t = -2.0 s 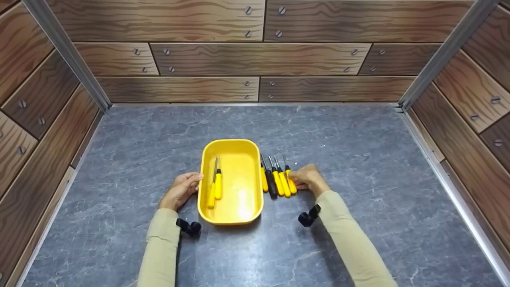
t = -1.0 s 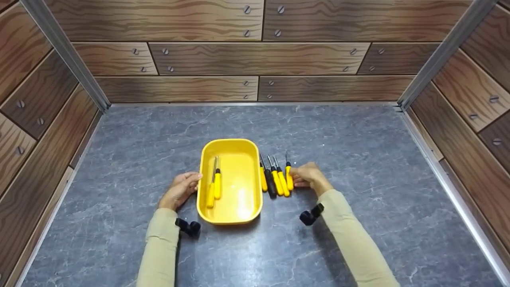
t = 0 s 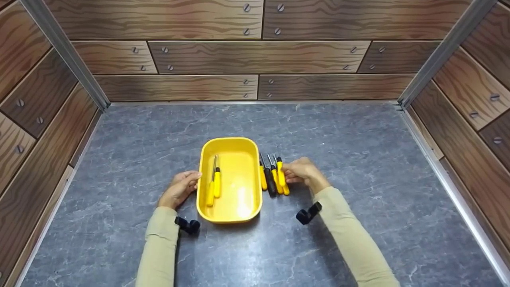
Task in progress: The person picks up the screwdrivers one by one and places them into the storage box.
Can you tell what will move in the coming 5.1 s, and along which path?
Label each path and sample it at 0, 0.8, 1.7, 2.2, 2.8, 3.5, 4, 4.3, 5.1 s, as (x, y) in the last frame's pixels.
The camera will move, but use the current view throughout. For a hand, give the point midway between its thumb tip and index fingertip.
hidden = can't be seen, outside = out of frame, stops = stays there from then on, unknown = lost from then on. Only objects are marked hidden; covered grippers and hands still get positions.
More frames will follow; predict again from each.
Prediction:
yellow-handled screwdriver: (280, 170) (272, 165) (261, 164) (258, 162) (253, 163) (246, 164) (243, 164) (239, 165) (233, 166)
right hand: (287, 173) (280, 170) (269, 169) (266, 169) (262, 169) (256, 170) (252, 170) (249, 171) (243, 172)

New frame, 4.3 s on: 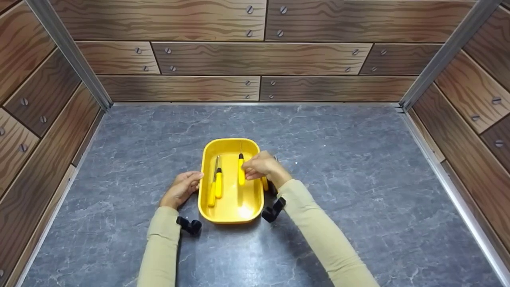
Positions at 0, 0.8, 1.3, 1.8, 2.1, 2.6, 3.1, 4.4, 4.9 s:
yellow-handled screwdriver: (241, 166) (234, 167) (232, 168) (229, 170) (227, 171) (226, 173) (227, 176) stops
right hand: (251, 172) (244, 173) (243, 174) (239, 175) (237, 175) (236, 178) stops

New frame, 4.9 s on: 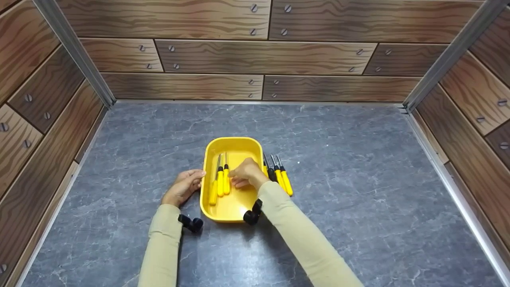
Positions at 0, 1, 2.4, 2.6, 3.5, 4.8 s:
right hand: (239, 179) (240, 177) (258, 169) (262, 168) (278, 170) (294, 182)

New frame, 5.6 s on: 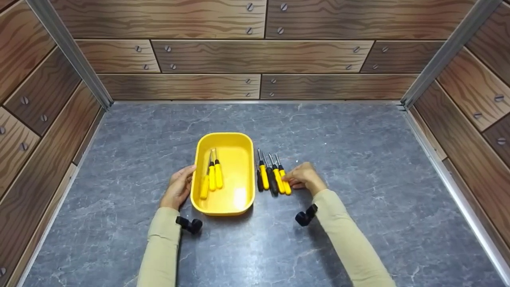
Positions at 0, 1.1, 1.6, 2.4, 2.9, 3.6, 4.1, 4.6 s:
yellow-handled screwdriver: (284, 176) (286, 175) (285, 175) (286, 174) (287, 174) (286, 171) (283, 168) (279, 165)
right hand: (291, 181) (293, 179) (293, 179) (295, 178) (295, 178) (295, 176) (291, 173) (286, 171)

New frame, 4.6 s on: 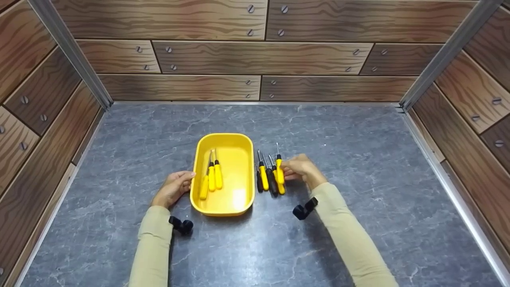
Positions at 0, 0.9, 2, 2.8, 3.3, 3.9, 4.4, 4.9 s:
yellow-handled screwdriver: (280, 166) (269, 162) (252, 160) (243, 161) (239, 162) (232, 162) (226, 166) (224, 166)
right hand: (285, 172) (277, 167) (261, 165) (252, 166) (248, 168) (241, 168) (236, 171) (235, 171)

